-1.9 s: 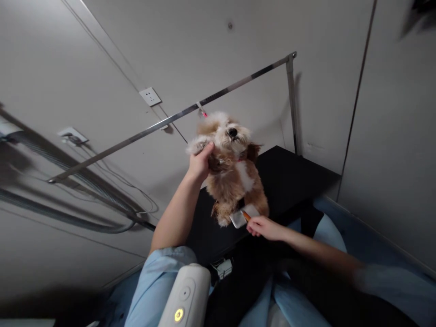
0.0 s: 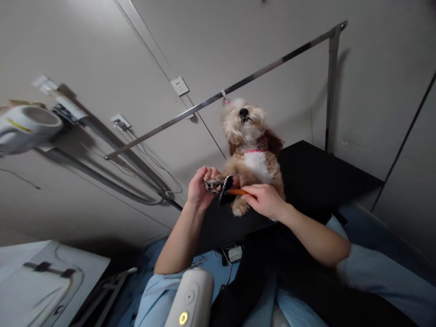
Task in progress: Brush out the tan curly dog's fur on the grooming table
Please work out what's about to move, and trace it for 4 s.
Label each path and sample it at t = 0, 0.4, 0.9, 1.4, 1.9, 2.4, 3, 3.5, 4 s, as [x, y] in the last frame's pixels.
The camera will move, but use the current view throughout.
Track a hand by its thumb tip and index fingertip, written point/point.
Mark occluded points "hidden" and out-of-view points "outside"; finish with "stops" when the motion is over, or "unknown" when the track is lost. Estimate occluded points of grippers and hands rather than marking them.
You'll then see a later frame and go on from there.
slicker brush with orange handle: [230, 191] [230, 186] [261, 177] [240, 187] [258, 176] [247, 182] [254, 174] [243, 176] [243, 180]
tan curly dog: [252, 162] [253, 158] [256, 156] [269, 159] [271, 159] [268, 160] [258, 161] [260, 155] [258, 155]
left hand: [209, 164]/[202, 181] [199, 166]/[195, 184] [192, 168]/[186, 186] [230, 129]/[217, 145] [246, 124]/[233, 135] [242, 135]/[228, 146] [204, 155]/[198, 169] [200, 167]/[195, 185] [197, 177]/[193, 195]
right hand: [249, 190]/[246, 190] [252, 184]/[248, 184] [257, 179]/[256, 183] [251, 195]/[252, 200] [258, 181]/[259, 188] [258, 185]/[262, 195] [260, 171]/[259, 175] [252, 176]/[255, 180] [247, 179]/[252, 185]

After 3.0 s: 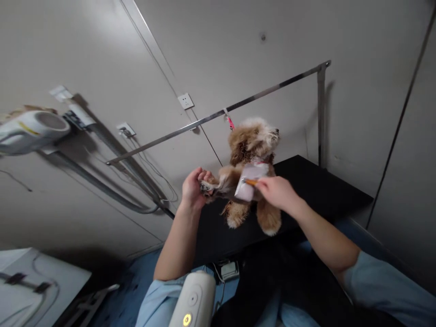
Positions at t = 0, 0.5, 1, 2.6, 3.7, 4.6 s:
slicker brush with orange handle: [249, 184] [238, 186] [238, 190] [246, 190] [252, 188] [237, 190]
left hand: [203, 165]/[196, 178] [198, 176]/[192, 193] [194, 186]/[190, 203] [206, 137]/[199, 149] [188, 140]/[180, 151] [207, 130]/[198, 141]
right hand: [254, 182]/[253, 186] [247, 186]/[250, 190] [241, 189]/[247, 195] [251, 196]/[251, 200] [253, 191]/[254, 195] [237, 198]/[237, 204]

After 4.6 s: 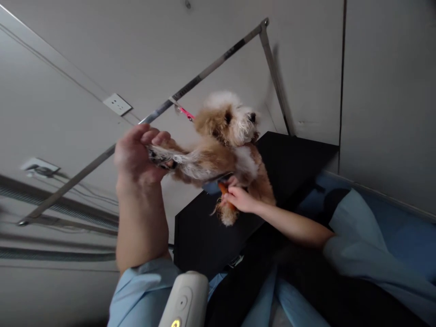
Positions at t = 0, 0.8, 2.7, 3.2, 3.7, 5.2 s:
slicker brush with orange handle: [221, 186] [234, 192] hidden hidden [285, 175] [239, 152]
tan curly dog: [232, 156] [234, 158] hidden hidden [245, 165] [250, 162]
left hand: [148, 123]/[138, 141] [189, 115]/[177, 138] unknown

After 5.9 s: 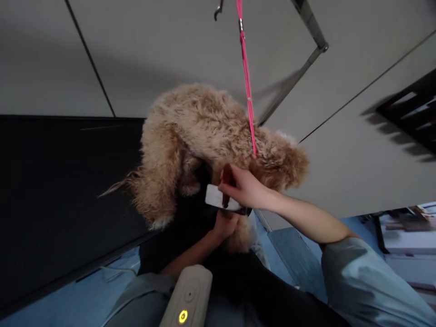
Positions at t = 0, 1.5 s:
slicker brush with orange handle: [221, 195] [231, 130]
right hand: [230, 164]/[234, 162] [222, 151]/[223, 148]

